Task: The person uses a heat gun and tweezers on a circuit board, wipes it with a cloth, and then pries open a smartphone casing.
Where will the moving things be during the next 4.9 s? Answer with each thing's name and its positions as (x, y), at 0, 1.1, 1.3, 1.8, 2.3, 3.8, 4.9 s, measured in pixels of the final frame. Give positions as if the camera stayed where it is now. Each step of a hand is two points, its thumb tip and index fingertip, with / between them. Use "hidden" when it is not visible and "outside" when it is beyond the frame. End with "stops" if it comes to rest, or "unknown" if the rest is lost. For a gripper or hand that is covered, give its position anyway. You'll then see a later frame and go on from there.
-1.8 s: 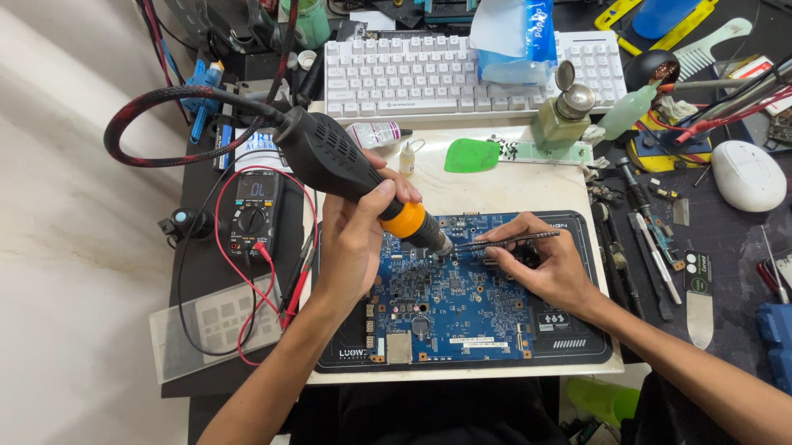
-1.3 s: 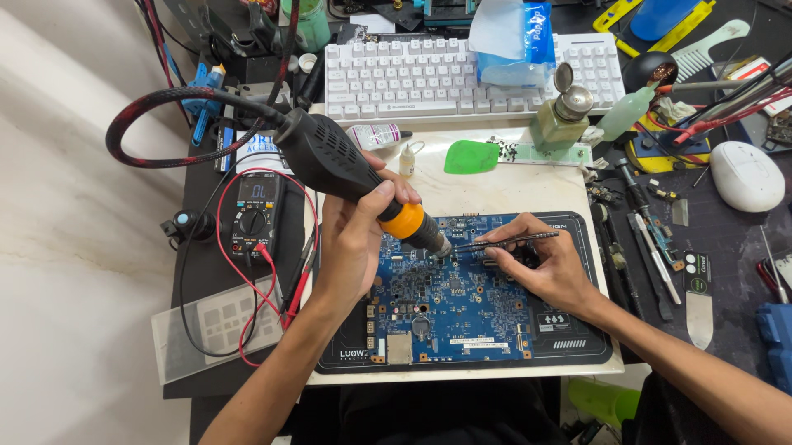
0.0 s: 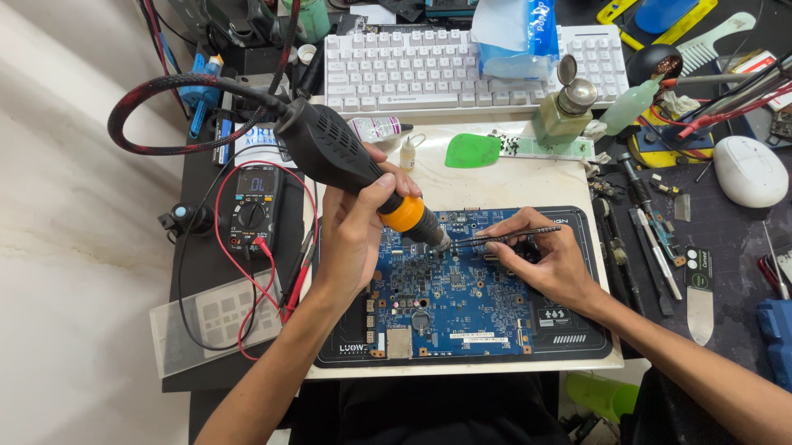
metal tweezers: (507, 236) (509, 237) (509, 237) (509, 238) (509, 237) (510, 237) (647, 203)
right hand: (495, 252)/(495, 238) (496, 253)/(497, 238) (496, 253)/(497, 239) (496, 253)/(496, 241) (496, 253)/(496, 240) (497, 253)/(498, 240) (625, 218)/(625, 203)

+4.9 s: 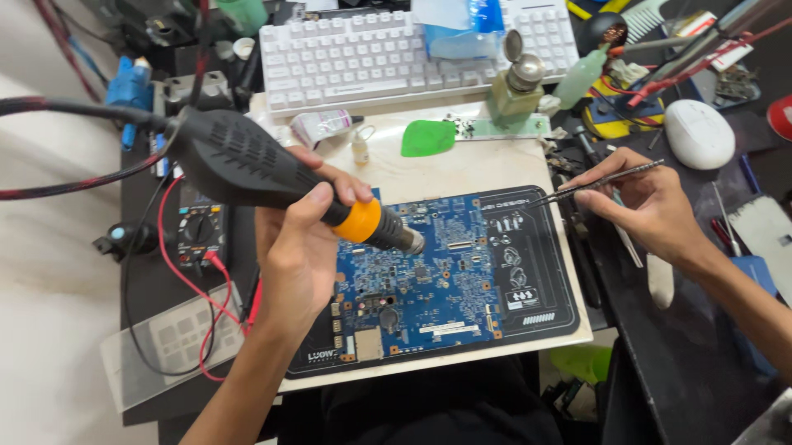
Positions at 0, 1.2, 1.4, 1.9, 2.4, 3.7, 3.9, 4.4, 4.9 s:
black and orange heat gun: (282, 180) (292, 179) (292, 180) (266, 186) outside (110, 24) (120, 13) outside outside
metal tweezers: (600, 182) (611, 178) (613, 179) (558, 203) (482, 212) (488, 209) (479, 208) (482, 192) (425, 173)
left hand: (322, 191)/(319, 157) (326, 192)/(326, 158) (326, 194)/(325, 159) (307, 196)/(302, 159) (84, 146)/(55, 126) unknown
right hand: (581, 198)/(580, 183) (596, 194)/(594, 182) (598, 194)/(598, 182) (561, 211)/(546, 199) (494, 239)/(489, 197) (500, 233)/(516, 217) (493, 231)/(508, 211) (491, 208)/(508, 198) (457, 184)/(449, 171)

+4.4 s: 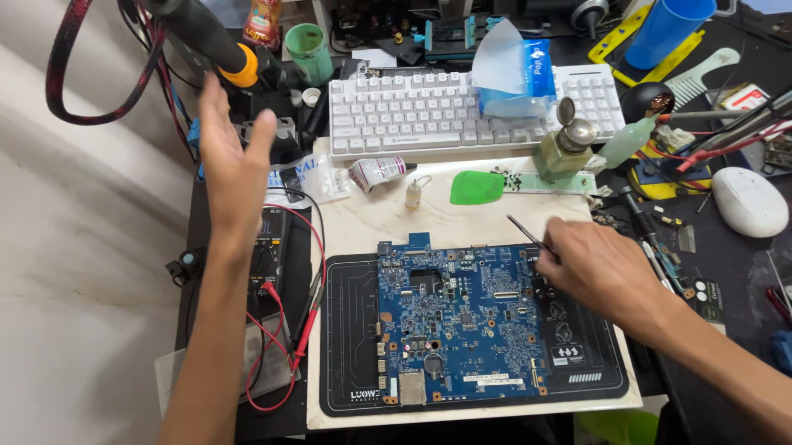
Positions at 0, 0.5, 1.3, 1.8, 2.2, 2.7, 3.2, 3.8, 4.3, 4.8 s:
metal tweezers: (535, 239) (481, 218) (486, 222) stops
crumpled white cloth: (595, 163) (595, 163) (595, 163) (595, 163) (596, 160) (566, 269) (526, 271) (554, 264) (548, 292) (610, 226)
left hand: (271, 119)/(218, 67) (418, 251)/(425, 207) (477, 267)/(487, 233) (493, 278)/(507, 248) (506, 287)/(519, 260) (535, 301)/(535, 249) (503, 278)/(506, 272) (510, 266)/(508, 261) (537, 280)/(537, 267) (534, 235)/(525, 229)
right hand: (542, 255)/(560, 246) (508, 229)/(500, 215) (621, 176)/(622, 176) (634, 166)/(632, 163) (610, 163)/(614, 165) (576, 262)/(560, 263) (544, 279)/(535, 287) (584, 258)/(575, 264) (551, 298)/(533, 269) (611, 224)/(593, 221)

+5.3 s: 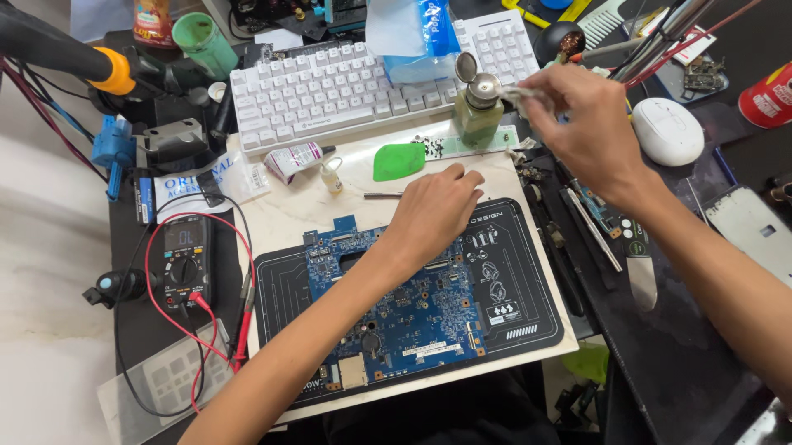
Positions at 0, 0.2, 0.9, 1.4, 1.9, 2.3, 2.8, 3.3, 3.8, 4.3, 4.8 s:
crumpled white cloth: (520, 95) (494, 82) (481, 86) (475, 88) (475, 90) (473, 92) (456, 145) (417, 282) (412, 271) (393, 264) (394, 264)
left hand: (478, 194)/(468, 191) (451, 207)/(447, 201) (353, 296)/(355, 277) (326, 305)/(324, 291) (314, 303)/(312, 289) (315, 301)/(314, 287) stops
right hand: (528, 106)/(525, 91) (510, 94)/(503, 78) (501, 111)/(488, 87) (500, 108)/(484, 86) (504, 107)/(485, 88) (505, 106)/(488, 92) (483, 157)/(456, 138) (428, 273)/(412, 267) (414, 266)/(407, 256) (390, 264)/(390, 251) (416, 273)/(393, 260)

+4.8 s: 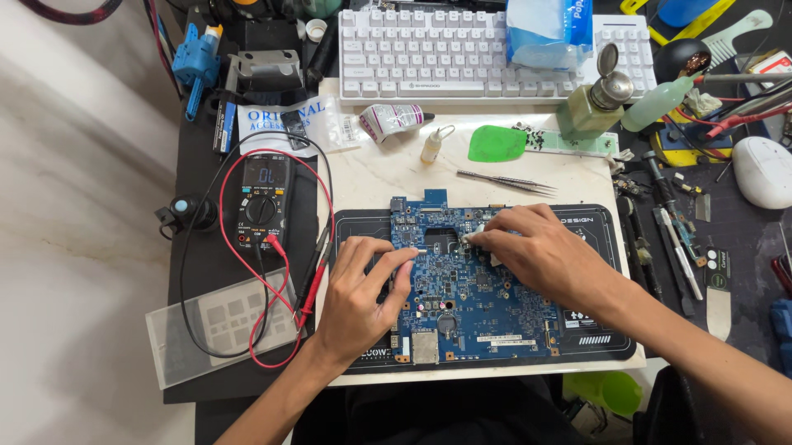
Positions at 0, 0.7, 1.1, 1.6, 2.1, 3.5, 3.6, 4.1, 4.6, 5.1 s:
crumpled white cloth: (479, 244) (475, 239) (476, 243) (478, 250) (490, 245) (476, 251) (473, 252) (477, 254) (481, 250) (469, 258)
right hand: (496, 257)/(474, 240) (497, 262)/(478, 243) (497, 264)/(480, 246) (496, 267)/(479, 252) (504, 259)/(489, 246) (481, 257)/(474, 247) (476, 258)/(470, 249) (477, 259)/(470, 249) (483, 261)/(474, 250) (468, 265)/(463, 256)

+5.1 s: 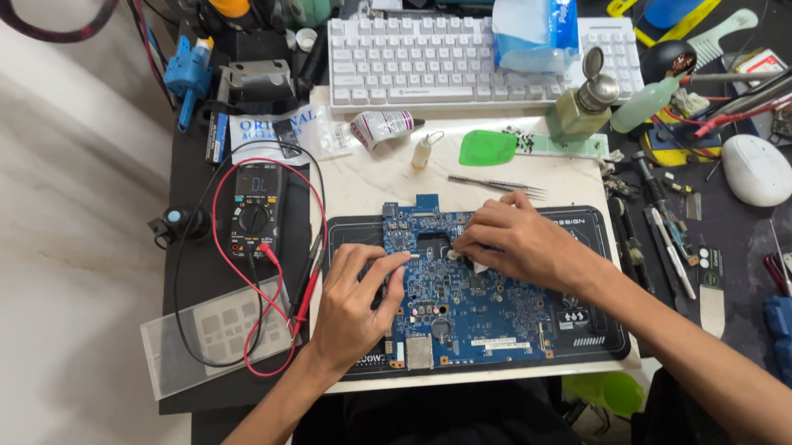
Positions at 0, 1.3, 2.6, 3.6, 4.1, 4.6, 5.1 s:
crumpled white cloth: (464, 258) (458, 258) (456, 254) (458, 249) (463, 256) (465, 225) (448, 253)
right hand: (463, 266)/(459, 257) (464, 269)/(463, 256) (471, 275)/(463, 255) (467, 268)/(467, 253) (472, 270)/(470, 258) (475, 238)/(472, 224) (460, 267)/(459, 255)

